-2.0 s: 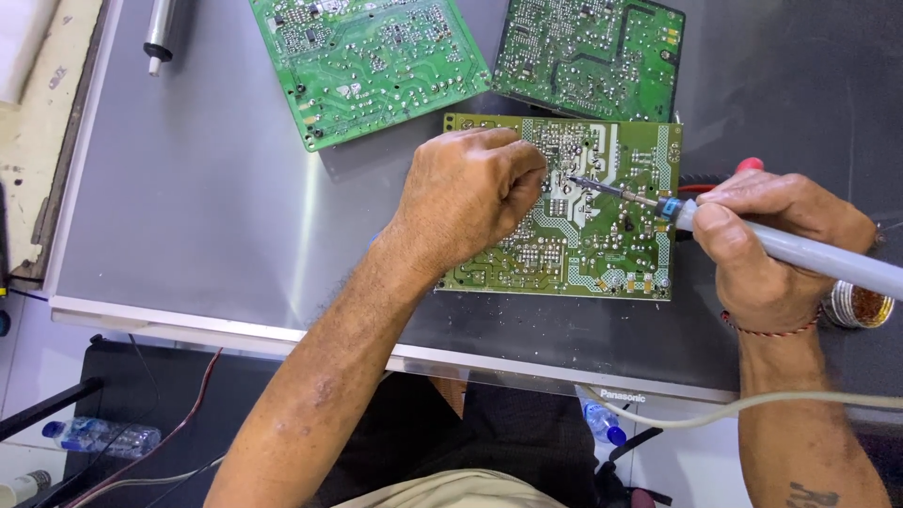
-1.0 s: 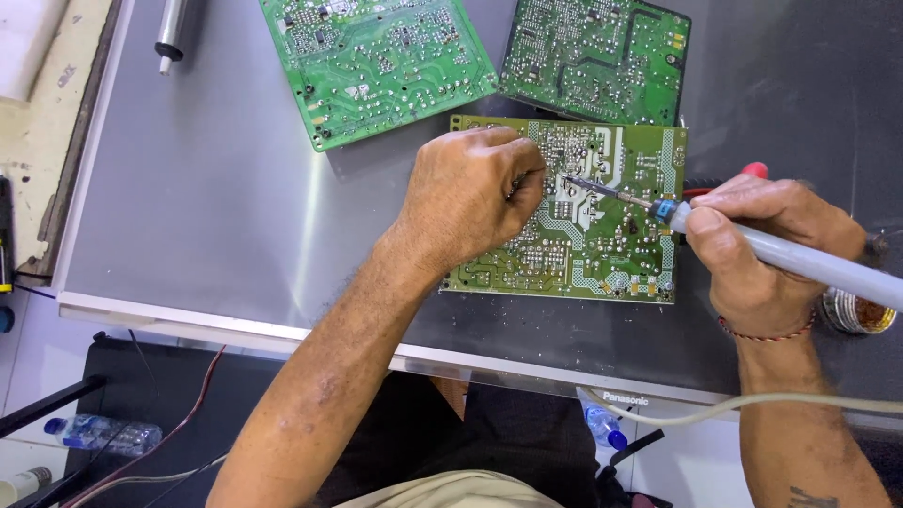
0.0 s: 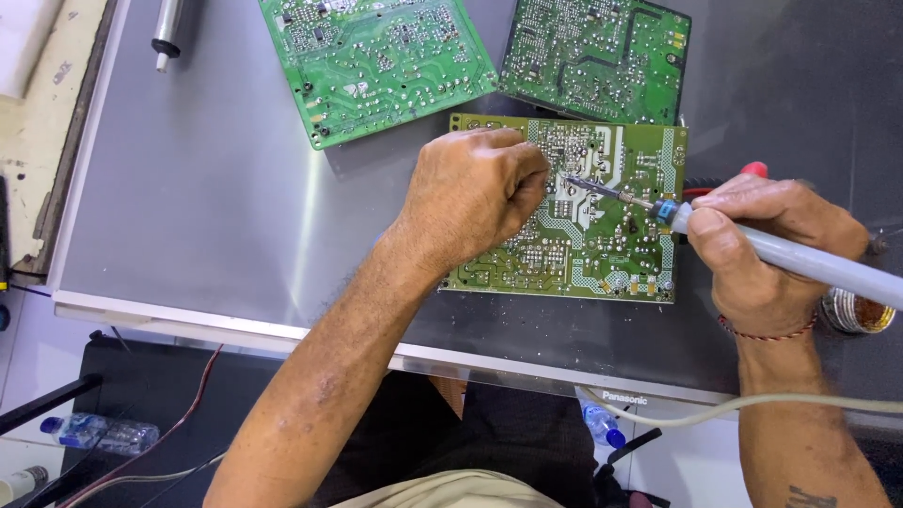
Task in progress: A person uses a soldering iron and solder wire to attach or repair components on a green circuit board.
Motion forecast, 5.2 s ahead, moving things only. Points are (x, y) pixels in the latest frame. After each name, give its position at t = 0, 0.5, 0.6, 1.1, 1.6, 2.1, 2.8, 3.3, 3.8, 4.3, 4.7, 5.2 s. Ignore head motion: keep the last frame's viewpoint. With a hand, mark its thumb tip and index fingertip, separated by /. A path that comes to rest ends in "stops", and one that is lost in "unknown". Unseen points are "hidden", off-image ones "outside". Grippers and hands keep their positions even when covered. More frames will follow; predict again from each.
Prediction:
grey-handled soldering iron: (756, 244) (778, 241) (793, 237) (790, 236) (785, 239) (777, 243) (772, 242) (772, 244) (772, 244) (774, 243) (787, 239) (782, 245)
thin solder wire: (555, 171) (552, 146) (549, 126) (565, 156) (565, 169) (569, 172) (572, 172) (571, 174) (571, 172) (570, 174) (572, 133) (575, 163)
left hand: (520, 167)/(529, 186) (531, 152)/(532, 155) (535, 138)/(530, 140) (542, 155)/(543, 157) (549, 167)/(544, 165) (551, 166)/(543, 177) (550, 168)/(549, 182) (544, 172)/(547, 184) (545, 171)/(548, 183) (543, 171)/(548, 183) (549, 145)/(549, 145) (555, 164)/(560, 166)
right hand: (703, 203)/(713, 204) (739, 203)/(746, 204) (755, 202)/(760, 206) (747, 199)/(751, 204) (734, 198)/(740, 202) (730, 199)/(731, 200) (726, 199)/(727, 198) (726, 200)/(728, 201) (724, 200)/(726, 202) (728, 201)/(730, 204) (744, 196)/(749, 203) (735, 200)/(741, 207)

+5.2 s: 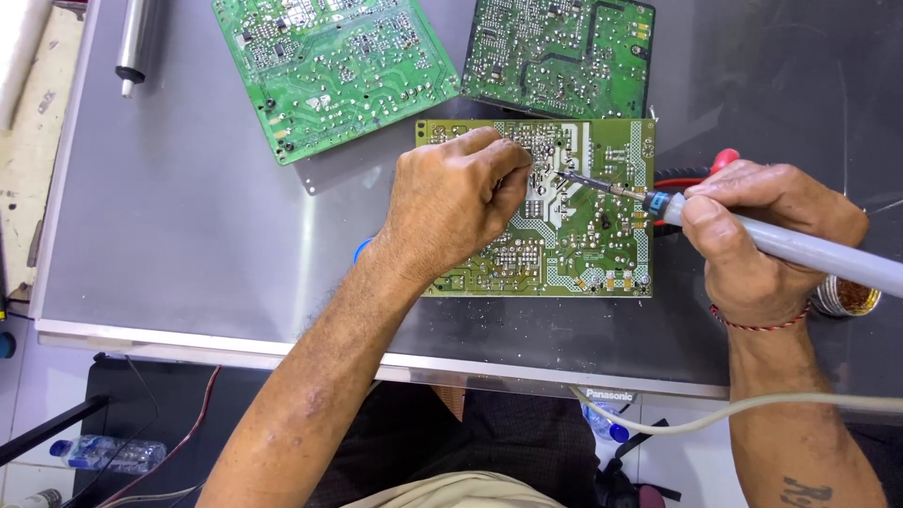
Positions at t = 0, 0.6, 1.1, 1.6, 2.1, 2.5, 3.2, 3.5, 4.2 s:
thin solder wire: (539, 164) (538, 162) (537, 164) (537, 164) (532, 134) (535, 140) (531, 149) stops
left hand: (519, 166)/(525, 168) (516, 161)/(522, 168) (519, 163)/(524, 167) (520, 164)/(523, 168) (518, 145)/(511, 142) (516, 143)/(516, 141) (514, 150)/(507, 152) stops
right hand: (700, 192)/(708, 199) (689, 190)/(695, 190) (686, 189)/(691, 191) (687, 187)/(693, 189) (700, 187)/(708, 189) (706, 181)/(713, 182) (685, 182)/(688, 183) stops

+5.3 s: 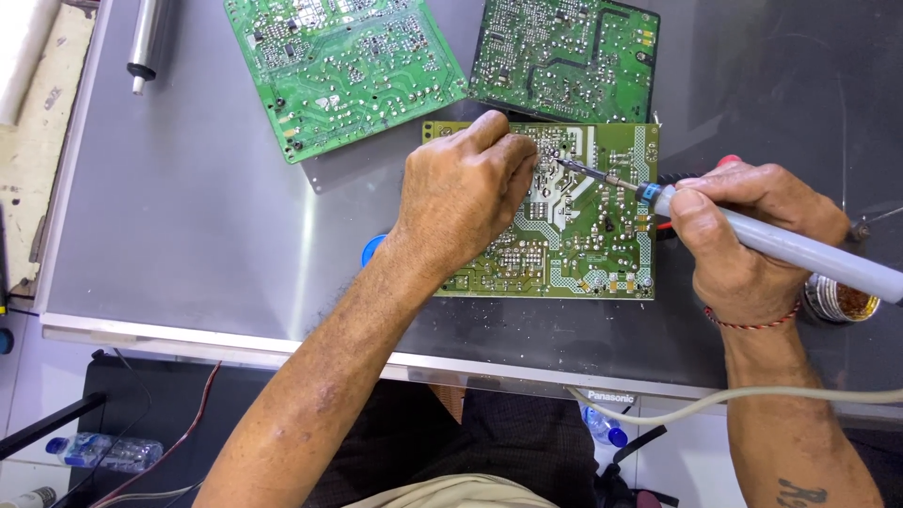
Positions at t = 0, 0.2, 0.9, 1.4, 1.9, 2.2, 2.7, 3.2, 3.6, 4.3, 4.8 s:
thin solder wire: (545, 155) (544, 156) (543, 158) (543, 158) (542, 158) (537, 142) (525, 130) (533, 154) (533, 160) stops
left hand: (531, 150)/(522, 155) (531, 151)/(524, 156) (532, 153)/(523, 157) (529, 157)/(524, 161) (525, 156)/(520, 164) (525, 141)/(511, 146) (511, 136)/(507, 137) (517, 154)/(515, 158) (516, 160)/(517, 163) stops
right hand: (690, 187)/(694, 190) (692, 188)/(694, 191) (687, 189)/(690, 193) (685, 190)/(689, 191) (686, 189)/(690, 192) (702, 190)/(706, 196) (705, 190)/(715, 185) (690, 191)/(694, 194) stops

